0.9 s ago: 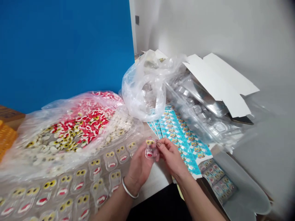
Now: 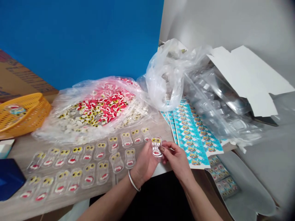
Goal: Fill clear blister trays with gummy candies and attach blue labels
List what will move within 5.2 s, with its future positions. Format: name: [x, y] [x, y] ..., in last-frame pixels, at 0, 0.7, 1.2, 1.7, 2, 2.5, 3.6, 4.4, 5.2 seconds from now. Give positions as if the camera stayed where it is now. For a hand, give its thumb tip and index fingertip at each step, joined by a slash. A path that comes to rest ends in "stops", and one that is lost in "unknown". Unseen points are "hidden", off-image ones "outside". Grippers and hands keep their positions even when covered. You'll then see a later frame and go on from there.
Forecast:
clear blister tray with gummy face: [157, 147] [158, 141] [154, 131] stops
clear blister lid: [157, 147] [157, 141] [154, 130] [156, 130] [156, 130] hidden hidden hidden hidden
clear blister tray: hidden hidden hidden hidden hidden [113, 125] [90, 120] [92, 127] [95, 126]
left hand: [154, 139]/[163, 140] [145, 142]/[149, 138] [150, 142]/[152, 139] [161, 141]/[160, 140] [161, 137]/[161, 136] [102, 123]/[107, 118] [84, 121]/[88, 118] [90, 119]/[94, 118] unknown
right hand: [160, 148]/[162, 147] [157, 137]/[161, 139] [159, 128]/[161, 130] [175, 122]/[174, 122] [179, 118]/[177, 118] [120, 119]/[117, 121] [97, 115]/[95, 115] [97, 121]/[94, 122] [104, 128]/[102, 127]

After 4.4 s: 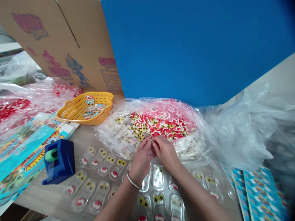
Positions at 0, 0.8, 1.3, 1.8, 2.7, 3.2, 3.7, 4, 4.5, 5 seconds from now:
clear blister tray: [151, 149] [152, 149] [153, 149] [171, 164] outside outside outside outside outside [199, 212]
yellow gummy eyes: hidden hidden [152, 144] [172, 157] outside [241, 219] outside outside outside [205, 211]
red and white gummy mouth: hidden hidden [158, 126] [170, 167] outside outside outside outside hidden hidden
clear blister lid: hidden hidden hidden hidden hidden [247, 195] outside outside outside [199, 212]
right hand: [154, 143]/[150, 142] [160, 155]/[157, 151] [161, 126]/[161, 126] [174, 171]/[170, 170] outside [253, 209]/[243, 204] outside outside [210, 218]/[203, 214] outside

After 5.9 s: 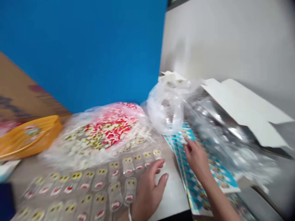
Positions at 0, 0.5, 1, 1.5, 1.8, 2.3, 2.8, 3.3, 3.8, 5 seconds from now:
clear blister tray: [183, 141] [106, 154] [95, 148] [92, 149] [87, 153] [85, 153] [83, 154] [76, 157] [83, 161] [155, 172]
yellow gummy eyes: hidden hidden hidden hidden hidden [91, 140] [84, 149] [75, 151] [82, 155] [155, 164]
red and white gummy mouth: hidden hidden hidden hidden hidden hidden hidden [91, 135] [83, 160] [154, 177]
left hand: [163, 174]/[163, 161] [95, 152]/[103, 147] [91, 143]/[97, 140] [90, 142]/[96, 141] [85, 145]/[88, 145] [84, 146]/[88, 147] [82, 148]/[84, 149] [73, 151]/[78, 151] [80, 156]/[85, 155] [155, 166]/[157, 166]
right hand: [182, 145]/[180, 139] [117, 150]/[112, 151] [111, 129]/[111, 130] [95, 147]/[95, 149] [95, 139]/[93, 140] [93, 140]/[90, 141] [89, 149]/[87, 150] [93, 137]/[92, 138] [89, 158]/[85, 160] [182, 134]/[178, 132]

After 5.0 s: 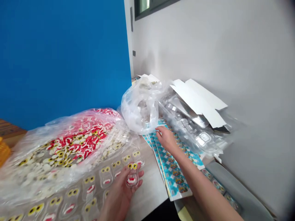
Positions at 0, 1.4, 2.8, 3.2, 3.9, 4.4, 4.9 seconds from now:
clear blister tray: [133, 174] [131, 176] [136, 177] [135, 177] [137, 179] [137, 179] [135, 179]
yellow gummy eyes: [133, 166] [130, 168] [136, 173] [135, 172] [137, 175] [137, 174] [134, 174]
clear blister lid: [156, 130] [146, 157] [145, 178] [144, 180] [147, 182] [145, 182] [143, 184]
left hand: [132, 168]/[134, 168] [131, 167]/[133, 167] [147, 179]/[141, 176] [145, 179]/[140, 178] [148, 182]/[144, 178] [146, 183]/[143, 179] [143, 185]/[141, 180]
right hand: [158, 132]/[154, 130] [151, 160]/[148, 157] [149, 189]/[145, 184] [147, 190]/[145, 185] [150, 180]/[149, 182] [148, 180]/[148, 183] [144, 184]/[145, 184]

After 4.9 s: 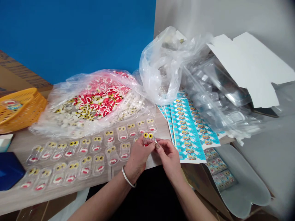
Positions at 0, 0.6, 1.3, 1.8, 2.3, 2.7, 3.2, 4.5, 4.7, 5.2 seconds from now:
clear blister tray: [148, 139] [147, 138] [149, 140] [148, 140] [147, 138] [146, 138] [156, 145] [161, 144] stops
yellow gummy eyes: [148, 136] [148, 135] [149, 135] [149, 135] [147, 134] [147, 135] [158, 140] [163, 140] stops
red and white gummy mouth: hidden [146, 143] [147, 144] [146, 145] [149, 146] [152, 147] [154, 148] [159, 148] stops
clear blister lid: [156, 144] [157, 148] [158, 148] [157, 147] [156, 145] [160, 146] [169, 141] [151, 142] [149, 142] [171, 149]
left hand: [156, 145]/[154, 141] [158, 142]/[154, 141] [159, 143]/[155, 142] [157, 144]/[154, 142] [156, 143]/[153, 141] [156, 141]/[153, 140] [156, 147]/[152, 140] [150, 140]/[149, 142] [152, 143]/[151, 145] [159, 148]/[160, 143]
right hand: [157, 145]/[157, 145] [160, 143]/[160, 144] [160, 144]/[160, 144] [159, 145]/[158, 146] [160, 143]/[158, 142] [162, 143]/[163, 141] [176, 139]/[175, 138] [173, 96]/[174, 96] [168, 99]/[168, 96] [176, 150]/[178, 144]

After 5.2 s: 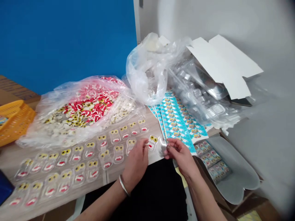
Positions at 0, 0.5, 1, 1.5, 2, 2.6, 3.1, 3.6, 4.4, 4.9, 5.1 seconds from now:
clear blister tray: [152, 142] [155, 144] [154, 143] [150, 142] [143, 142] stops
yellow gummy eyes: [154, 139] [154, 140] hidden hidden hidden hidden [143, 138] stops
red and white gummy mouth: [150, 146] [156, 149] hidden hidden hidden hidden hidden [143, 147] stops
clear blister lid: [162, 146] [155, 144] [154, 143] [151, 142] [143, 142] stops
left hand: [149, 146]/[150, 141] [150, 145]/[150, 135] [151, 147]/[153, 138] [144, 146]/[147, 137] [135, 152]/[137, 147] [148, 131]/[151, 127] [147, 145]/[152, 143] [133, 114]/[140, 113] [121, 104]/[122, 99] unknown
right hand: [165, 145]/[167, 141] [159, 142]/[159, 136] [159, 141]/[158, 138] [154, 146]/[155, 137] [145, 145]/[146, 137] [164, 102]/[162, 100] [149, 93]/[152, 90] [157, 114]/[153, 110] [147, 111]/[143, 111] [148, 121]/[147, 121] [123, 129]/[122, 128]

